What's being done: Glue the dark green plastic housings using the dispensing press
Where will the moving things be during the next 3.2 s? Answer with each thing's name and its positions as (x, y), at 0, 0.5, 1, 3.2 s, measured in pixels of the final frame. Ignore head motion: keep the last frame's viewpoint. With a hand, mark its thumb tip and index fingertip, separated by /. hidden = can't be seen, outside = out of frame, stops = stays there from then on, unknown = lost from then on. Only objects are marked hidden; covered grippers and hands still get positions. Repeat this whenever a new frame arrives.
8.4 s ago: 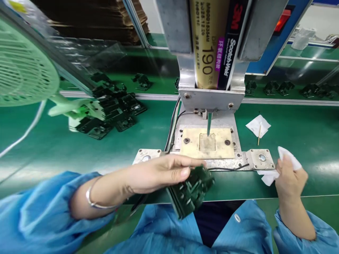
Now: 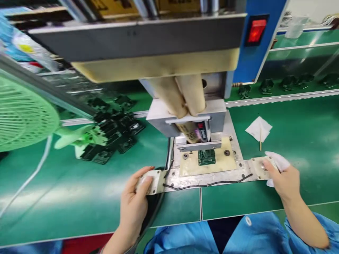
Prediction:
dark green plastic housing: (207, 157) (207, 157) (206, 157) (200, 243)
left hand: (149, 176)/(150, 169) (189, 170)/(177, 143) (205, 160)/(196, 156) outside/(186, 222)

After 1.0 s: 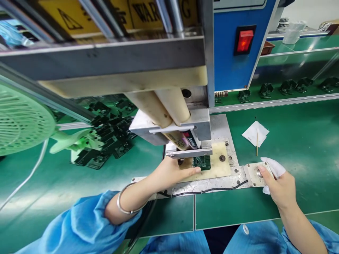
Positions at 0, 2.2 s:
dark green plastic housing: (202, 162) outside
left hand: (200, 166)/(192, 162) outside/(171, 236)

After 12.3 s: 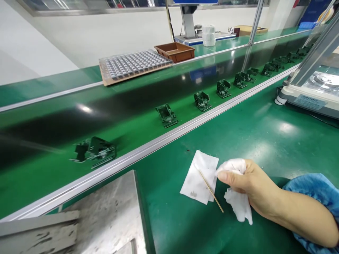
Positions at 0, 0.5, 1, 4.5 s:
white wiping cloth: (236, 185) (248, 160) (257, 232) (239, 244)
right hand: (216, 173)/(227, 186) (234, 156)/(238, 158) (240, 233)/(243, 215) outside/(221, 225)

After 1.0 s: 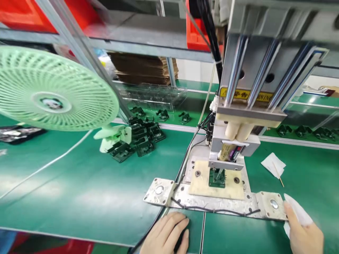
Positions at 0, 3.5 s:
white wiping cloth: (297, 213) (285, 202)
dark green plastic housing: (217, 177) (212, 188)
right hand: (284, 203)/(286, 202) (274, 196)/(270, 193)

